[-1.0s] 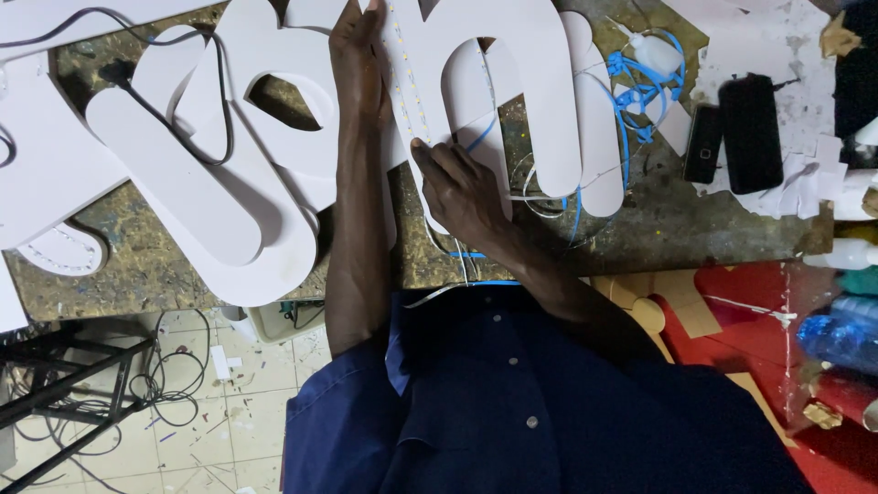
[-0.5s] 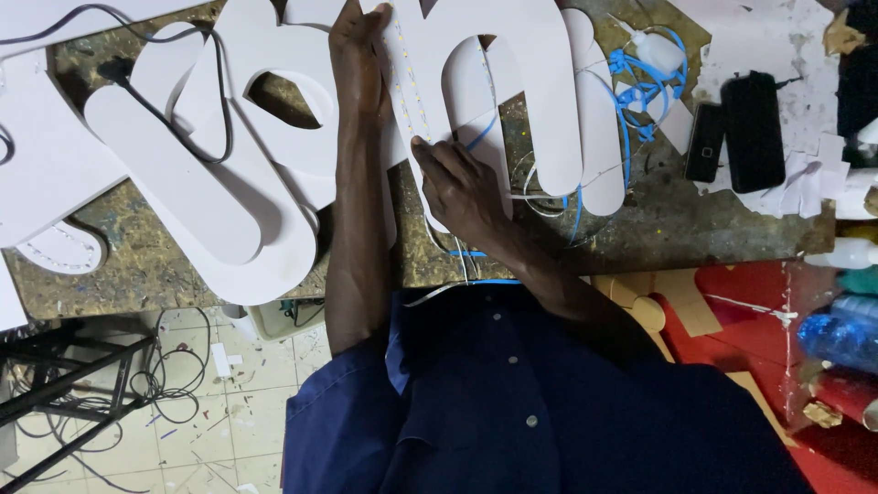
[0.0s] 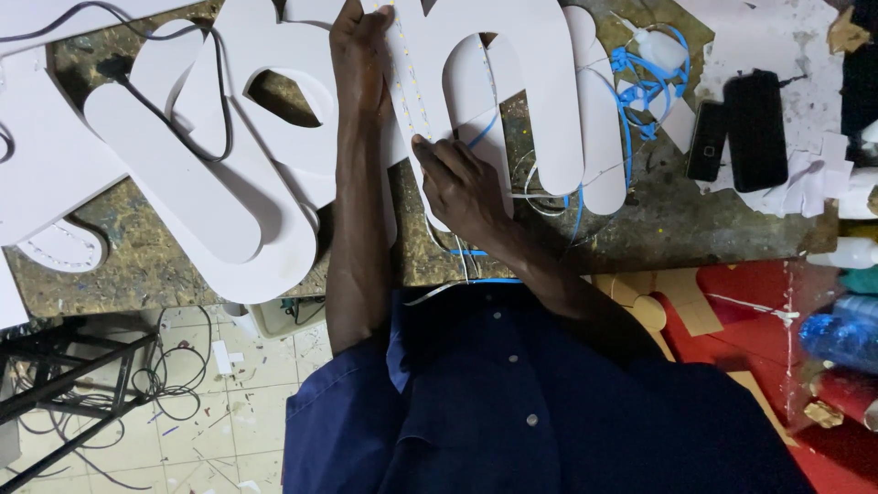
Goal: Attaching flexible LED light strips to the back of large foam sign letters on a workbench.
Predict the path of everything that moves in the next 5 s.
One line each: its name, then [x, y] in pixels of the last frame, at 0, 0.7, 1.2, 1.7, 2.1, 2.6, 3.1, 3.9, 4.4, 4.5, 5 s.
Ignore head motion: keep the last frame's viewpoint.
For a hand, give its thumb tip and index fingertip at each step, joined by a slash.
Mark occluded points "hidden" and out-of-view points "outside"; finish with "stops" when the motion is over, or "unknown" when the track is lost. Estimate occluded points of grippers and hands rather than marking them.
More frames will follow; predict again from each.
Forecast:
white foam letter h with LED strips: [423, 51] [425, 48] [441, 43] outside [445, 8] [454, 5] [457, 15] [446, 5] stops
left hand: [390, 13]/[383, 23] [397, 23]/[396, 5] [424, 70]/[423, 43] [431, 31]/[430, 1] [427, 31]/[423, 8] outside [438, 24]/[443, 22] [429, 15]/[430, 8] [427, 25]/[431, 11] [427, 24]/[432, 13] [425, 25]/[432, 21]
right hand: [430, 168]/[414, 140] [426, 168]/[414, 139] [428, 154]/[421, 140] [455, 113]/[445, 102] [454, 116]/[442, 106] [457, 118]/[448, 109] [458, 117]/[450, 110] [468, 138]/[456, 130] [473, 152]/[456, 133] [474, 153]/[456, 135] [472, 163]/[457, 139]

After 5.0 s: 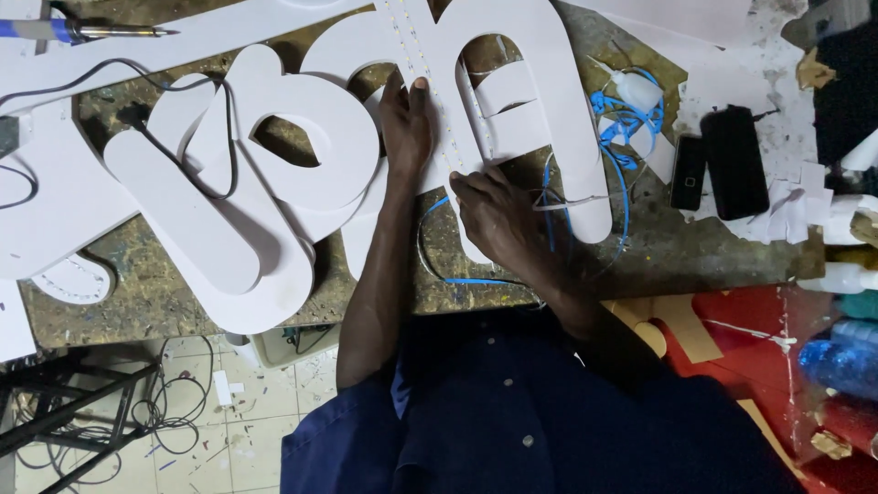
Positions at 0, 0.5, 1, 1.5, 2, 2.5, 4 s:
white foam letter h with LED strips: [438, 63] [440, 66] [440, 70] [443, 70] [444, 81] [445, 77] [450, 70]
left hand: [419, 76]/[426, 71] [426, 84]/[419, 60] [448, 143]/[429, 112] [463, 161]/[438, 130] [461, 187]/[450, 143] [472, 194]/[461, 160] [483, 220]/[492, 214]
right hand: [465, 200]/[450, 177] [462, 222]/[454, 183] [461, 215]/[456, 182] [476, 216]/[470, 208] [478, 218]/[476, 215] [498, 226]/[485, 218] [489, 233]/[485, 231]

